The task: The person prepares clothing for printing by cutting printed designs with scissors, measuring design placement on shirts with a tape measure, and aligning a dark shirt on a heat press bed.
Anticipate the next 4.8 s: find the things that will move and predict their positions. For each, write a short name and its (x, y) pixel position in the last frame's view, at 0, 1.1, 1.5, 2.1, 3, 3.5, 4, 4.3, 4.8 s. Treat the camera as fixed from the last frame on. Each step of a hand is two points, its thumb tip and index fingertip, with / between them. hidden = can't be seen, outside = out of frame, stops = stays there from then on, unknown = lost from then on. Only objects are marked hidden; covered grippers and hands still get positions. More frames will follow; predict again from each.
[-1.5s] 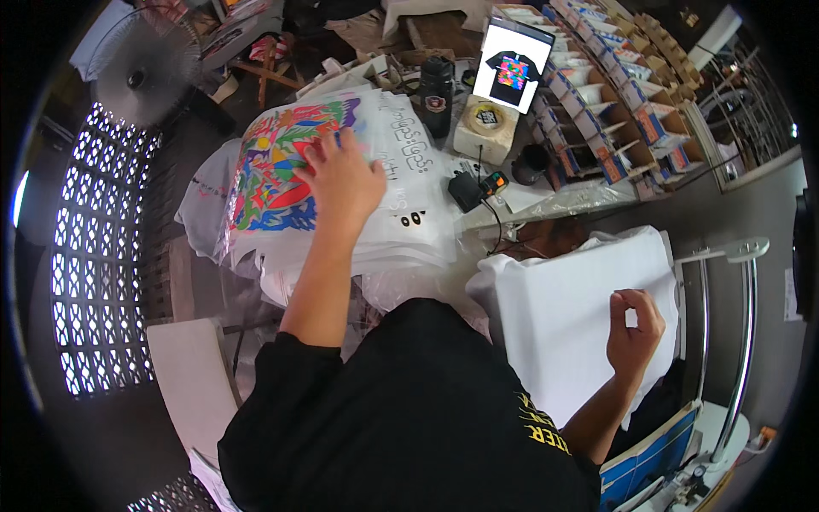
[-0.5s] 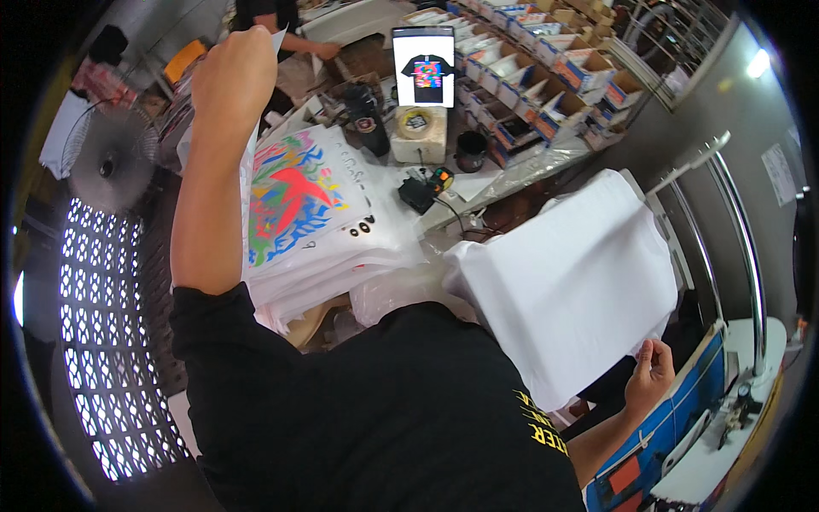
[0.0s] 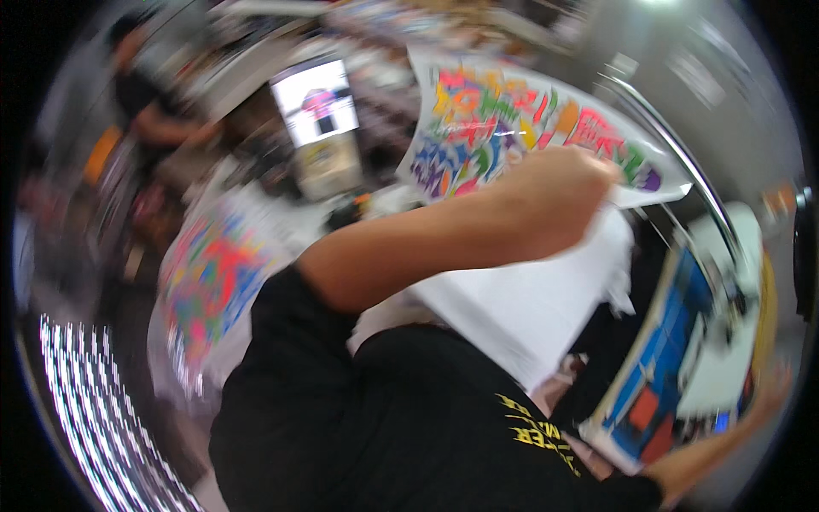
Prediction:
colorful printed transfer sheet: (525, 131) (529, 225) (520, 236) (518, 237) (516, 252) (512, 256) (502, 260) (510, 240) (521, 231)
black-handled scissors: hidden hidden (504, 356) (503, 358) (532, 331) (536, 324) (555, 304) (599, 331) (500, 352)
left hand: (568, 188)/(577, 180) (524, 277)/(540, 257) (517, 309)/(539, 294) (525, 319)/(533, 317) (522, 327)/(531, 327) (512, 335)/(522, 336) (499, 343)/(510, 332) (505, 267)/(499, 236) (511, 289)/(527, 273)
right hand: (779, 333)/(781, 332) (577, 392)/(573, 379) (498, 355)/(498, 349) (500, 351)/(499, 351) (528, 331)/(526, 325) (536, 322)/(533, 315) (550, 304)/(547, 302) (578, 335)/(584, 334) (494, 353)/(495, 345)

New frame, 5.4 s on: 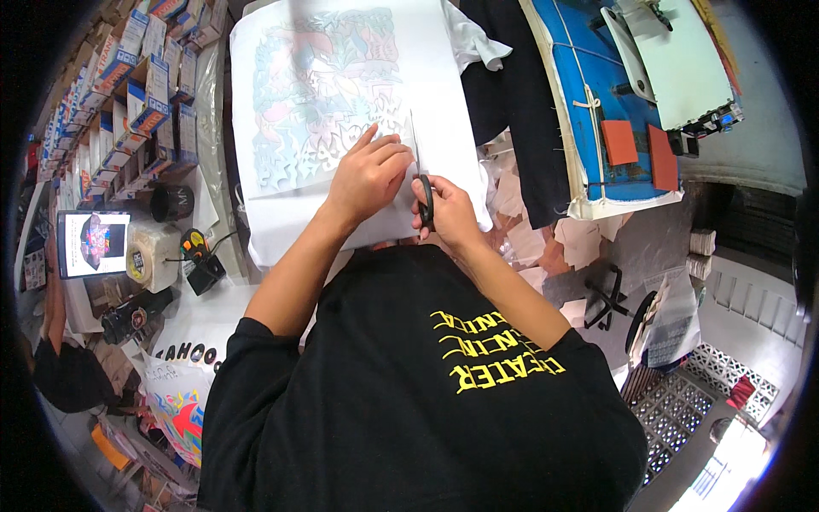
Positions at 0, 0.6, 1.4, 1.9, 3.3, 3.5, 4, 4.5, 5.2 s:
colorful printed transfer sheet: (328, 100) (327, 121) (326, 156) (331, 168) (326, 102) (328, 104) (330, 122) (327, 141) (325, 116)
black-handled scissors: (422, 183) (420, 159) (423, 133) (443, 120) (428, 209) (429, 211) (431, 185) (435, 155) (473, 170)
left hand: (401, 165)/(407, 158) (404, 187)/(409, 178) (399, 240)/(405, 233) (387, 209)/(355, 170) (406, 163)/(413, 153) (406, 162)/(413, 158) (408, 177)/(417, 173) (408, 198)/(417, 193) (350, 156)/(313, 135)
right hand: (412, 184)/(410, 185) (418, 161)/(408, 159) (418, 134)/(410, 133) (435, 110)/(434, 113) (421, 214)/(421, 207) (420, 215)/(422, 208) (421, 186)/(418, 189) (436, 157)/(423, 155) (462, 173)/(461, 166)

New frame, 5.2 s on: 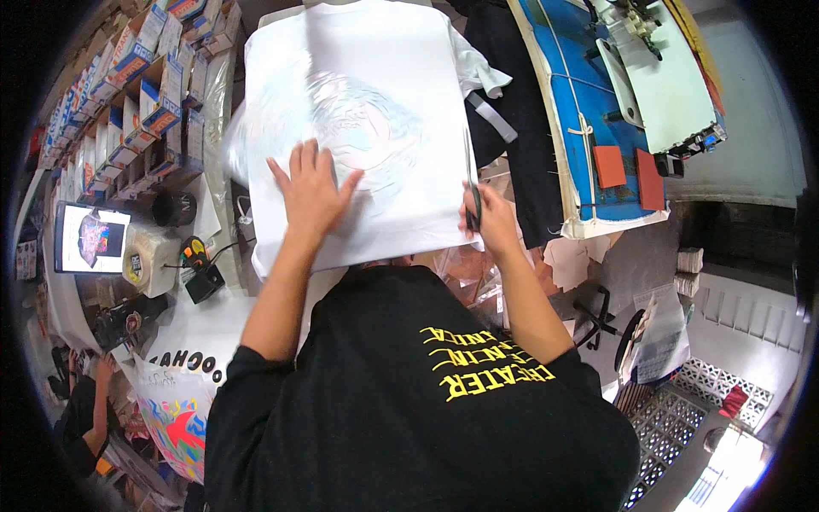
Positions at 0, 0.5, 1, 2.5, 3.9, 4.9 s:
colorful printed transfer sheet: (335, 134) (326, 120) (327, 122) (340, 171) (327, 132) (350, 99)
black-handled scissors: (472, 192) (419, 235) (418, 236) (426, 139) (737, 77) outside
left hand: (358, 174)/(323, 152) (392, 194)/(394, 171) (396, 189)/(400, 177) (406, 251)/(415, 241) (260, 130)/(260, 139) (313, 153)/(300, 124)
right hand: (463, 195)/(461, 188) (414, 242)/(410, 232) (411, 247)/(411, 236) (419, 141)/(410, 142) (742, 91)/(746, 81) (398, 177)/(412, 140)

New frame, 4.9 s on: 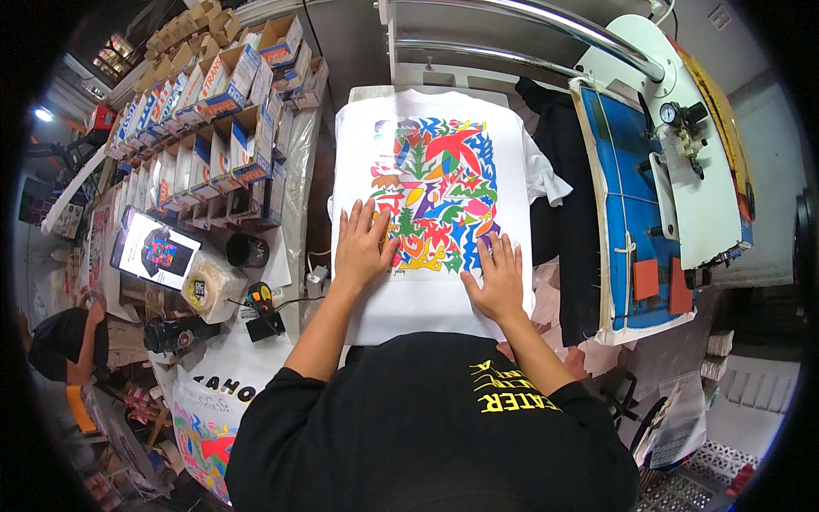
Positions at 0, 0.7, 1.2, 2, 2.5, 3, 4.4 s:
left hand: (393, 239)/(385, 209) (385, 225)/(376, 201) (399, 117)/(402, 107) (354, 168)/(350, 159) (375, 224)/(369, 197) (379, 241)/(372, 214) (387, 240)/(378, 214)
right hand: (465, 273)/(481, 242) (466, 278)/(482, 245) (478, 238)/(492, 212) (462, 209)/(472, 176) (476, 233)/(498, 203) (488, 241)/(504, 212) (497, 240)/(508, 216)

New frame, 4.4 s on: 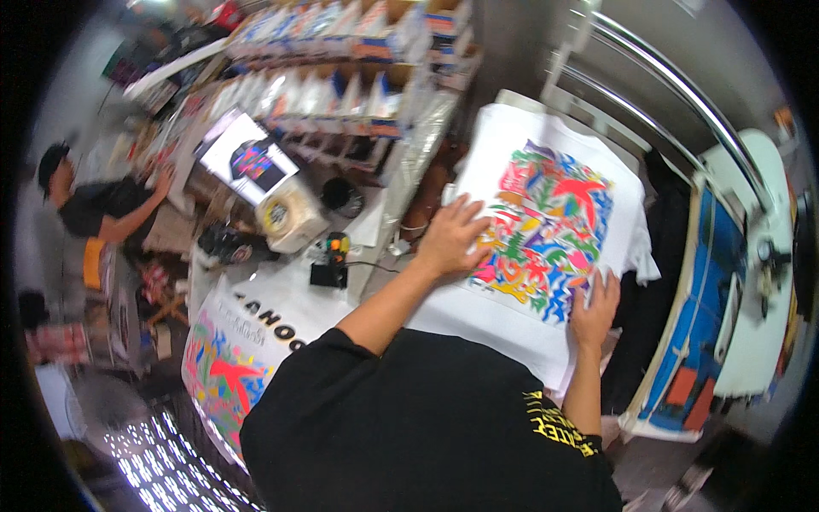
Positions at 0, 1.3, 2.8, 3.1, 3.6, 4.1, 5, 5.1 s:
left hand: (487, 249)/(488, 222) (490, 251)/(489, 222) (434, 192)/(428, 178) (462, 262)/(468, 250) (463, 264)/(470, 250) (417, 225)/(426, 230) (394, 243)/(398, 216) (394, 240)/(397, 216)
right hand: (580, 291)/(598, 273) (584, 288)/(599, 272) (619, 278)/(628, 272) (556, 328)/(568, 314) (557, 323)/(568, 311) (603, 312)/(583, 308) (619, 328)/(628, 321) (617, 328)/(625, 321)

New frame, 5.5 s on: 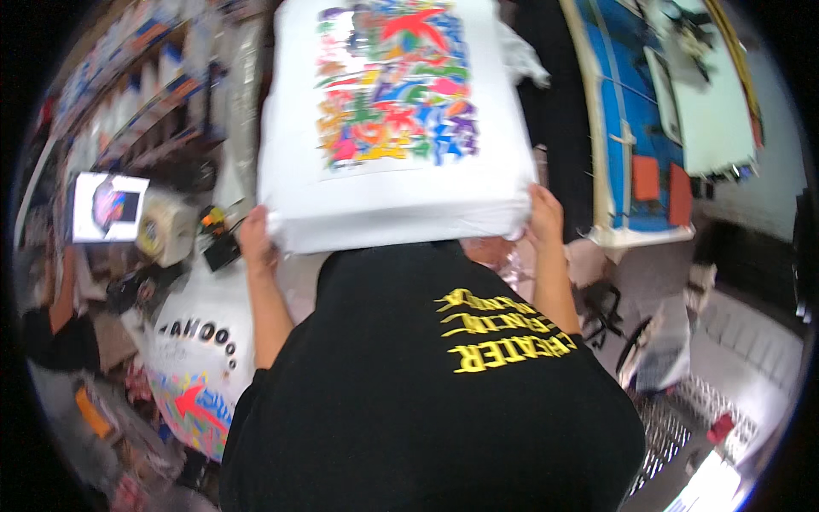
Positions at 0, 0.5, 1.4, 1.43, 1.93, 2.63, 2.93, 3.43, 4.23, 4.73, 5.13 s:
tape measure: (212, 220) (212, 220) (297, 170) (331, 182) (434, 200) (437, 208) (449, 203) (435, 198) (455, 218) (438, 209) (430, 185)
white T-shirt: (397, 122) (395, 118) (396, 102) stops
left hand: (260, 206)/(271, 205) (261, 197)/(271, 196) (301, 183)/(302, 155) (322, 191)/(327, 164) (362, 148)/(364, 145) (420, 192)/(417, 186) (431, 199)/(437, 176) (433, 204)/(426, 175) outside outside outside
right hand: (530, 187)/(525, 185) (538, 184)/(528, 182) (450, 157)/(439, 149) (436, 156)/(419, 156) (432, 205)/(431, 173) (433, 194)/(417, 187) (449, 166)/(428, 179) (493, 166)/(504, 118) (452, 231)/(451, 214) (439, 213)/(436, 204) (449, 192)/(448, 178)

